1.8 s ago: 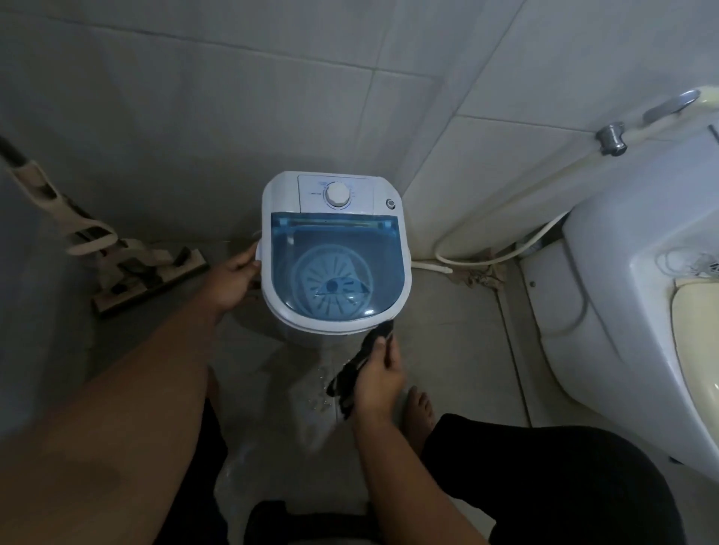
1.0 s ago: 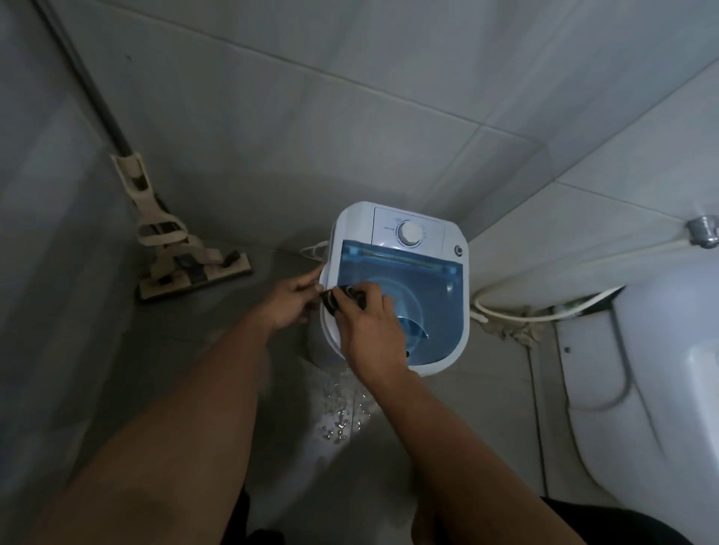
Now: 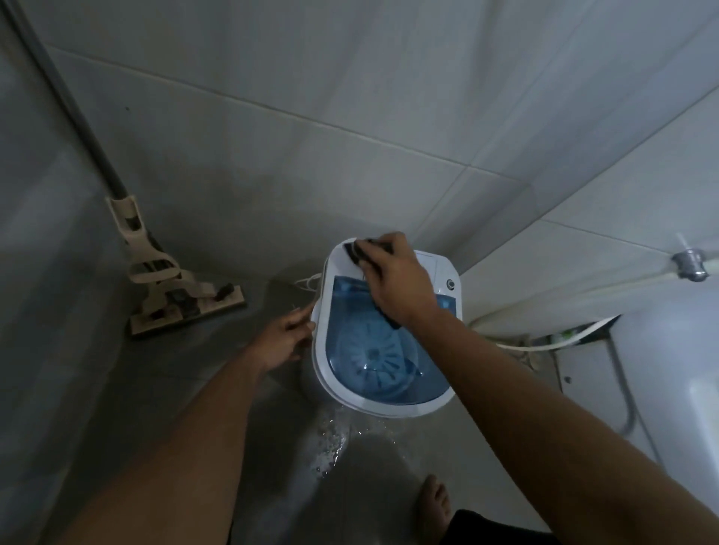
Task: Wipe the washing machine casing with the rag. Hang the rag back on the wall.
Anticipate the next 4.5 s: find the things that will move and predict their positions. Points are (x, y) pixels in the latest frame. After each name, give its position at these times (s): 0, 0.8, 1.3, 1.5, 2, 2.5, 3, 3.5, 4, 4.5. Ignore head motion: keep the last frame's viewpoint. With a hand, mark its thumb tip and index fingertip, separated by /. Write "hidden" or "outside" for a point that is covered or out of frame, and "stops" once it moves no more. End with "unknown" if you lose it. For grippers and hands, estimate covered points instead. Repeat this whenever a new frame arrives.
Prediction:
dark plaid rag: (365, 254) (344, 245) (350, 256) (341, 277) (353, 388) (524, 363) hidden hidden hidden hidden
left hand: (316, 322)/(319, 299) (314, 322)/(317, 299) (314, 324)/(317, 301) (314, 323)/(318, 300) (307, 338)/(322, 327) (546, 152)/(558, 151) unknown
right hand: (364, 262)/(361, 241) (343, 265)/(337, 239) (349, 270)/(345, 249) (339, 292)/(333, 271) (338, 368)/(331, 342) (568, 220)/(568, 78) unknown

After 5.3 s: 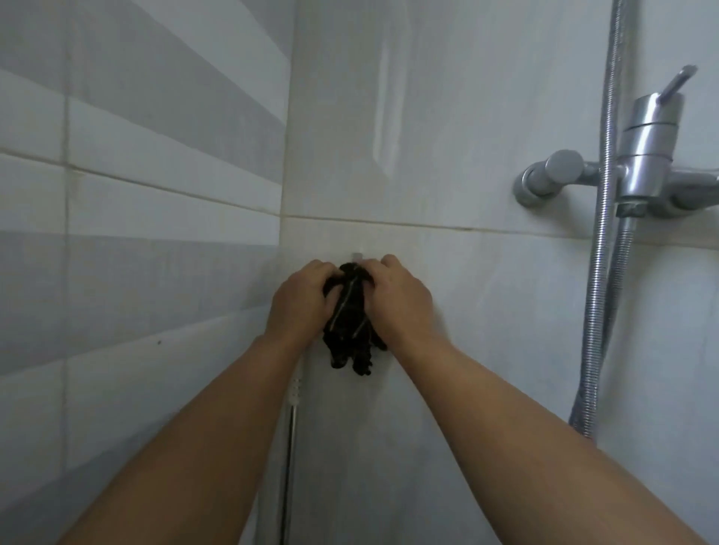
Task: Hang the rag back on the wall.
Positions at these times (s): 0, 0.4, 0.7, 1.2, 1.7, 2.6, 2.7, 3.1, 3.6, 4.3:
dark plaid rag: (349, 318) (347, 315) (350, 312) (351, 318) (349, 323) (355, 410) (352, 396) (360, 349) (344, 337) (355, 337)
left hand: (340, 285)/(343, 278) (329, 299)/(342, 273) (333, 306)/(342, 274) (336, 310)/(342, 276) (341, 314)/(344, 277) (339, 357)/(337, 375) (343, 340)/(344, 352) (336, 324)/(338, 320) (335, 285)/(328, 278) (344, 301)/(345, 285)
right hand: (367, 276)/(361, 261) (368, 306)/(367, 268) (368, 308)/(371, 268) (364, 316)/(368, 270) (367, 300)/(361, 275) (360, 363)/(355, 354) (360, 342)/(356, 334) (377, 301)/(371, 296) (400, 275)/(382, 263) (387, 308)/(380, 285)

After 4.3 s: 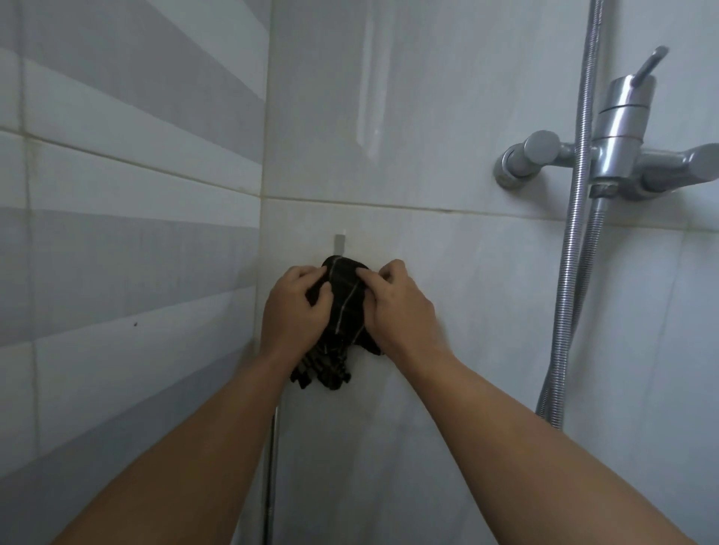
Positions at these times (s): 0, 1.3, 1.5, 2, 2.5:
dark plaid rag: (338, 318) (349, 351) (339, 343) (329, 282) (342, 320)
left hand: (327, 282)/(328, 267) (338, 255)/(334, 256) (336, 257)/(334, 271) (308, 240)/(305, 238) (318, 283)/(326, 269)
right hand: (370, 289)/(363, 267) (366, 257)/(356, 246) (369, 248)/(357, 239) (376, 237)/(362, 232) (367, 292)/(358, 276)

